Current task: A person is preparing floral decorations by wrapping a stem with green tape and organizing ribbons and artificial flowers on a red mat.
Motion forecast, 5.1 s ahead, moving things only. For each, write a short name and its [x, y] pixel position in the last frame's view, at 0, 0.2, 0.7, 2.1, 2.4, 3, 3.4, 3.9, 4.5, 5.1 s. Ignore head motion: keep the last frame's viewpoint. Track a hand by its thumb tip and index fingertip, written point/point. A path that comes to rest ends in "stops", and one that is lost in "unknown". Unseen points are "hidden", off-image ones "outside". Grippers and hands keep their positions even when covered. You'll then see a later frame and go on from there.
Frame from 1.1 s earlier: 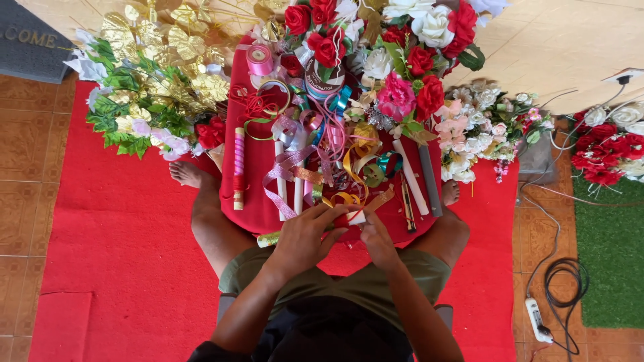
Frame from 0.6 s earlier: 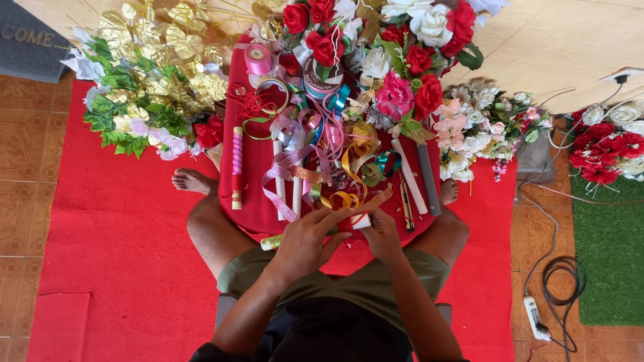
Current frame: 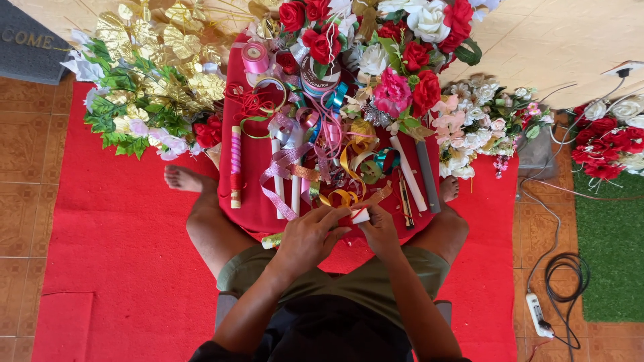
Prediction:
white tube with green and red wrapping: [316, 228] [317, 229] [323, 234] [318, 221] [319, 218] [315, 221] [323, 224] [327, 222] [317, 213] [323, 227]
left hand: [348, 227]/[351, 210] [351, 228]/[353, 210] [359, 236]/[360, 216] [353, 216]/[353, 199] [355, 211]/[353, 197] [350, 223]/[352, 210] [359, 231]/[364, 216] [361, 227]/[363, 211] [350, 209]/[356, 195] [359, 233]/[366, 216]
right hand: [355, 215]/[350, 208] [358, 215]/[352, 210] [363, 218]/[356, 214] [359, 219]/[354, 224] [356, 218]/[355, 223] [365, 228]/[366, 228] [367, 208]/[364, 210] [365, 206]/[361, 209] [362, 217]/[360, 218] [366, 205]/[365, 208]

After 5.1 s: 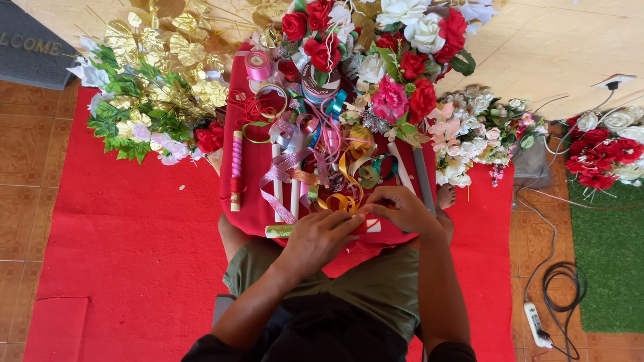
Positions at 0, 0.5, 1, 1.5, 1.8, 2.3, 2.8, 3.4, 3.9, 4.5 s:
white tube with green and red wrapping: [322, 228] [321, 229] [318, 226] [309, 217] [312, 218] [315, 222] [317, 221] [316, 218] [310, 219] [316, 225]
left hand: [357, 234]/[364, 217] [355, 234]/[360, 216] [353, 230]/[356, 209] [343, 211]/[343, 196] [345, 219]/[350, 206] [345, 223]/[353, 208] [346, 219]/[355, 203] [344, 214]/[348, 197] [341, 217]/[345, 202] [350, 229]/[354, 212]
right hand: [364, 207]/[363, 211] [357, 207]/[353, 215] [354, 203]/[350, 209] [353, 216]/[349, 222] [359, 209]/[358, 217] [355, 205]/[355, 214] [357, 214]/[354, 218] [355, 212]/[349, 214] [353, 218]/[352, 221] [359, 210]/[355, 214]

